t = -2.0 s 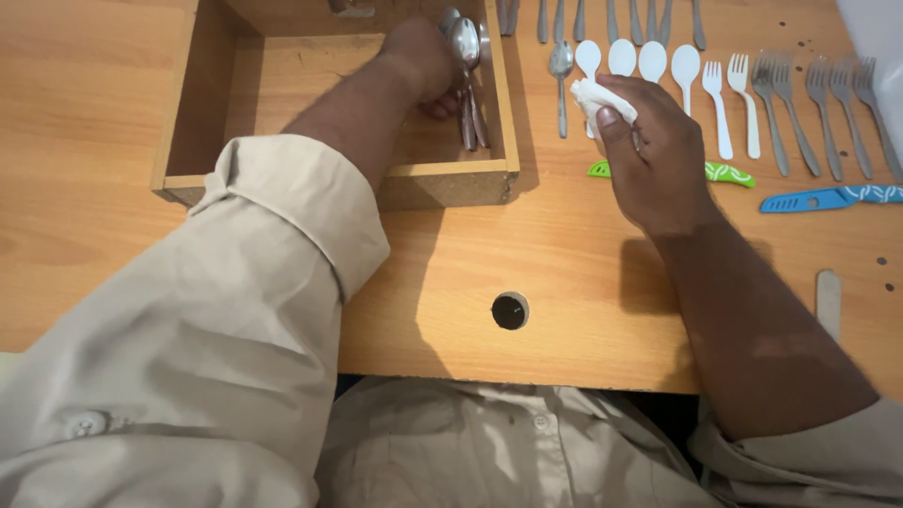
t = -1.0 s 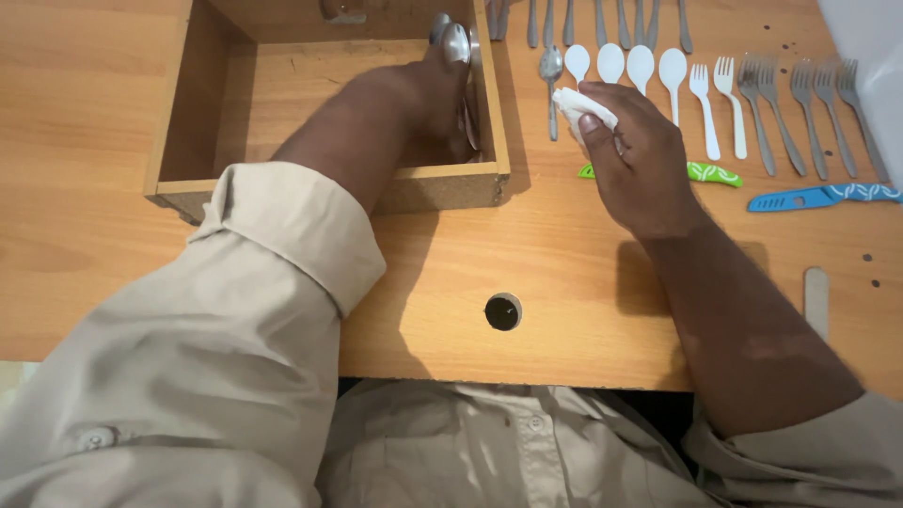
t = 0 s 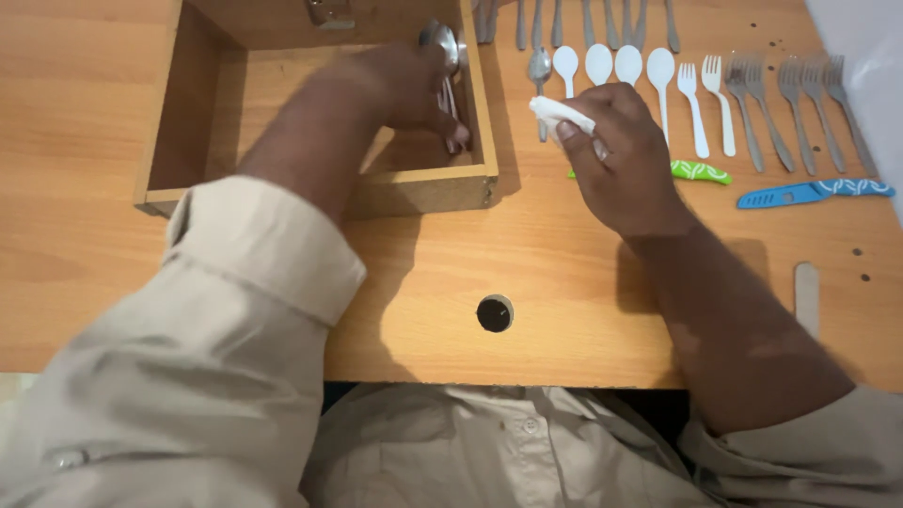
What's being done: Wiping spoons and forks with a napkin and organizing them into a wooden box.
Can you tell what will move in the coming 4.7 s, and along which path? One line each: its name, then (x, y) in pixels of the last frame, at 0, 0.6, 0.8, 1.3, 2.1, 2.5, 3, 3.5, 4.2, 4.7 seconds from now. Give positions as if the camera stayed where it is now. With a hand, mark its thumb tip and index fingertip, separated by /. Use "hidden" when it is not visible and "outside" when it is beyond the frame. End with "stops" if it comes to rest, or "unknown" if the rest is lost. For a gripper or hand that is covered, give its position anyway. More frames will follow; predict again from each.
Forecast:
white paper napkin: (563, 117) (528, 154) (533, 144) (535, 127) (514, 117) (514, 114) (531, 148) (523, 138) (528, 94) (529, 95)
metal spoon: (672, 25) (672, 25) (672, 25) (672, 25) outside outside (454, 85) (395, 34) (514, 68) (496, 86)
left hand: (457, 148)/(446, 83) (510, 168)/(510, 147) (516, 161)/(514, 137) (517, 145)/(518, 124) (500, 138)/(498, 124) (498, 122)/(489, 138) (525, 147)/(496, 143) (417, 43)/(462, 45) (503, 129)/(535, 112) (500, 130)/(507, 148)
right hand: (568, 132)/(560, 105) (600, 101)/(592, 104) (701, 12)/(695, 11) (679, 33)/(688, 24) (712, 8)/(711, 8) (616, 60)/(605, 47) (548, 119)/(549, 112) (531, 151)/(530, 100) (548, 109)/(536, 97) (566, 123)/(528, 81)

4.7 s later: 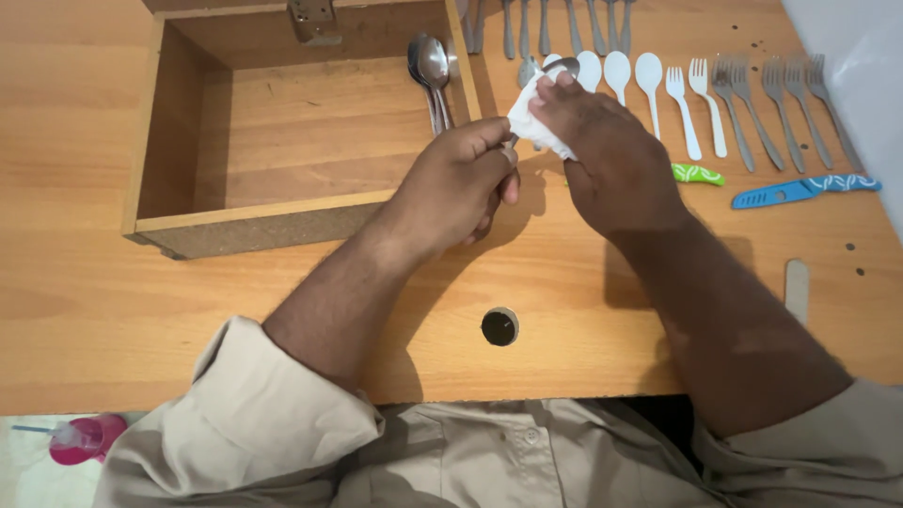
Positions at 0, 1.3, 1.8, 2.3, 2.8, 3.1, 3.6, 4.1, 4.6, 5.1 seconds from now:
white paper napkin: (536, 119) (534, 118) (540, 110) (533, 112) (488, 166) (474, 192) (531, 112) (530, 119) (554, 93) (523, 128)
metal spoon: (519, 127) (508, 147) (513, 142) (502, 138) (492, 101) (496, 102) (501, 150) (505, 149) (509, 146) (503, 159)
left hand: (509, 156)/(516, 175) (502, 164)/(529, 167) (501, 158)/(526, 135) (502, 142)/(518, 154) (455, 91)/(519, 90) (475, 137)/(506, 79) (499, 166)/(513, 142) (496, 163)/(512, 158) (487, 155)/(520, 154) (506, 156)/(530, 141)
right hand: (573, 146)/(536, 106) (551, 154)/(531, 109) (570, 150)/(538, 97) (561, 152)/(527, 102) (510, 194)/(469, 169) (496, 214)/(456, 196) (559, 143)/(528, 100) (556, 156)/(528, 107) (588, 138)/(551, 85) (551, 155)/(513, 129)

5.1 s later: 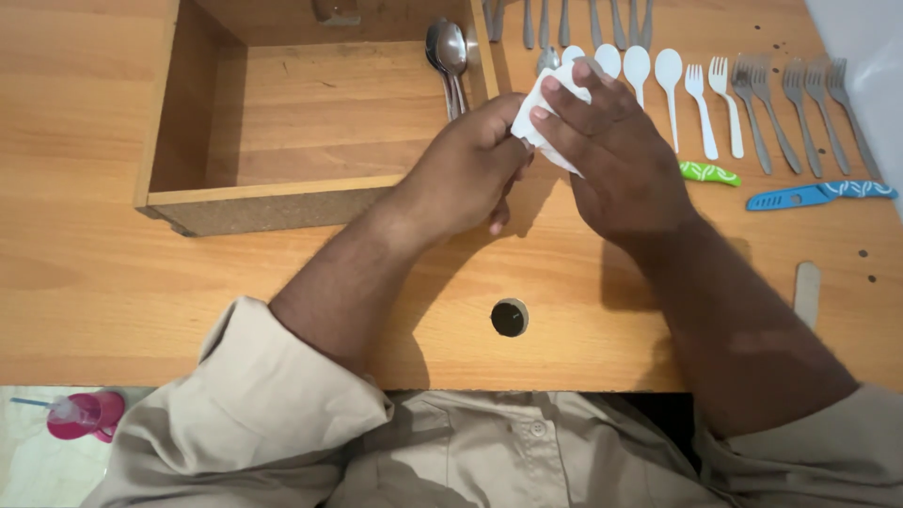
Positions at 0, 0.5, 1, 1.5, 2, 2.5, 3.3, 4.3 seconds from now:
white paper napkin: (545, 116) (587, 83) (567, 86) (584, 79) (530, 109) (485, 171) (550, 118) (545, 125)
metal spoon: (528, 144) (554, 124) (535, 118) (549, 115) (524, 102) (499, 81) (408, 50) (404, 99)
left hand: (527, 143)/(551, 129) (527, 145)/(550, 121) (523, 125)/(548, 104) (528, 134)/(557, 117) (503, 88)/(535, 110) (476, 79)/(505, 60) (395, 80)/(407, 46) (388, 167)/(411, 110)
right hand: (571, 144)/(535, 116) (597, 112)/(586, 66) (585, 121)/(563, 81) (594, 114)/(580, 65) (547, 151)/(504, 118) (516, 204)/(474, 184) (574, 139)/(548, 113) (577, 148)/(546, 124)

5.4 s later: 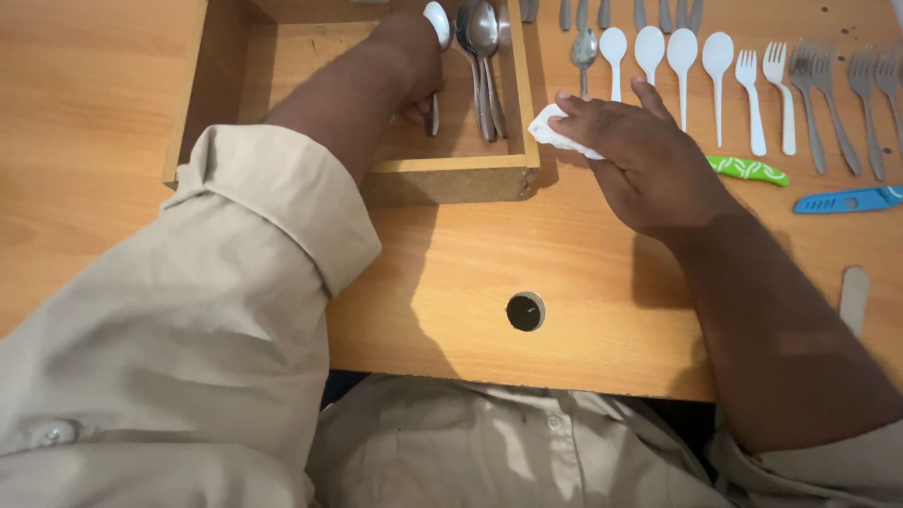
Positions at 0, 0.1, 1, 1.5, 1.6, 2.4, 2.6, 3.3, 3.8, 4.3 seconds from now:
white paper napkin: (557, 130) (557, 131) (578, 125) (569, 146) (571, 150) (581, 139) (579, 141) (578, 147) (576, 138) (565, 107)
metal spoon: (697, 14) (697, 14) (697, 14) (697, 14) (697, 14) (697, 14) (697, 14) outside outside outside
left hand: (423, 81)/(425, 99) (434, 83)/(428, 93) (553, 165)/(542, 136) (536, 157)/(542, 138) (536, 160)/(544, 142) (548, 143)/(556, 131) (543, 148)/(555, 133) (544, 154)/(555, 136) (532, 147)/(548, 131) (544, 122)/(515, 134)
right hand: (597, 154)/(561, 124) (595, 152)/(561, 123) (595, 136)/(601, 107) (662, 91)/(652, 94) (767, 14)/(754, 20) (697, 25)/(680, 28) (706, 22)/(709, 22) (724, 19)/(754, 5) (739, 3)/(747, 5) (644, 82)/(633, 83)

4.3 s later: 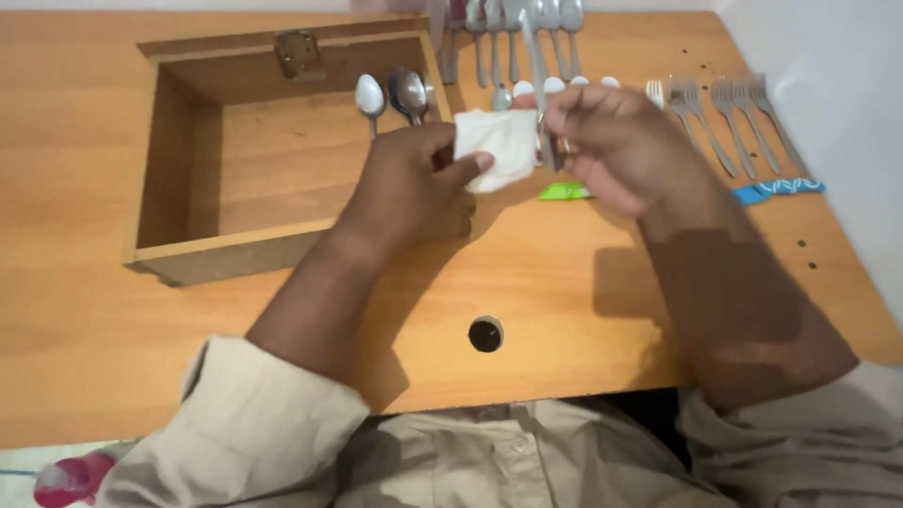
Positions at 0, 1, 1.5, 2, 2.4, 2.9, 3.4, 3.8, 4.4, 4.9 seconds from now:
white paper napkin: (495, 147) (522, 147) (491, 151) (497, 137) (500, 137) (502, 136) (503, 134) (504, 127) (497, 143) (495, 143)
metal spoon: (540, 87) (403, 116) (465, 147) (424, 179) (422, 183) (407, 190) (404, 189) (405, 190) stops
left hand: (479, 162)/(453, 175) (429, 114)/(461, 127) (476, 171)/(500, 165) (470, 171)/(492, 177) (472, 173)/(486, 188) (470, 181)/(491, 185) (466, 184)/(494, 181) (466, 183)/(496, 158) (470, 183)/(478, 190) (470, 184)/(487, 193)
right hand: (561, 119)/(552, 120) (532, 164)/(522, 127) (524, 163)/(491, 139) (531, 162)/(497, 118) (533, 165)/(498, 122) (536, 162)/(499, 121) (534, 158)/(500, 119) (537, 160)/(503, 110) (535, 170)/(493, 129) (529, 172)/(490, 132)

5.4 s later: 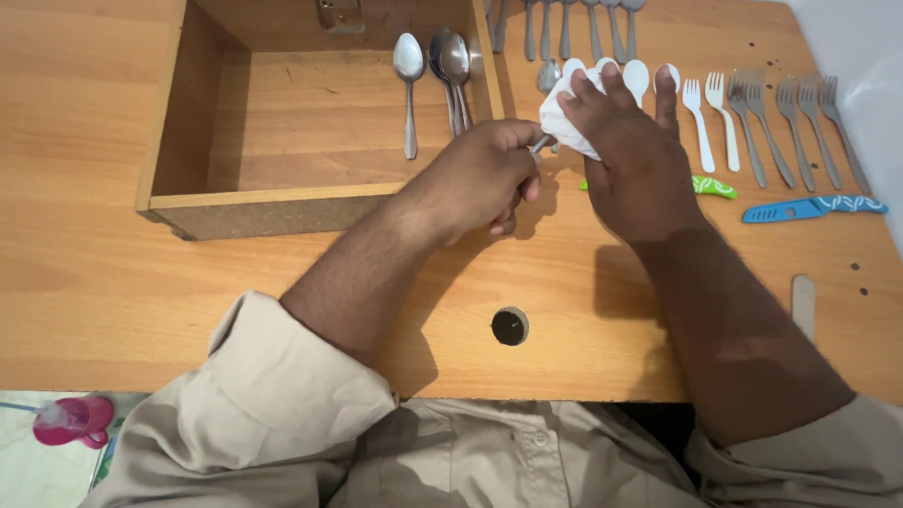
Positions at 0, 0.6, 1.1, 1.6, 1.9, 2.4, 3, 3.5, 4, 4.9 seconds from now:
white paper napkin: (566, 113) (559, 122) (559, 121) (494, 183) (493, 184) (493, 188) (488, 198) (540, 129) (568, 107) (601, 88)
metal spoon: (540, 143) (539, 146) (538, 144) (534, 94) (531, 96) (519, 99) (513, 103) (536, 108) (537, 141) (542, 135)
left hand: (528, 165)/(555, 167) (532, 160)/(548, 171) (531, 160)/(560, 158) (496, 88)/(558, 89) (498, 80)/(560, 104) (511, 92)/(550, 56) (493, 72)/(533, 63) (533, 153)/(562, 110) (529, 169)/(539, 149) (523, 145)/(529, 160)
right hand: (582, 146)/(564, 101) (583, 150)/(558, 107) (586, 155)/(556, 106) (530, 199)/(484, 176) (528, 197)/(484, 176) (528, 204)/(484, 182) (520, 214)/(477, 192) (570, 162)/(532, 120) (603, 142)/(573, 84) (629, 135)/(607, 68)

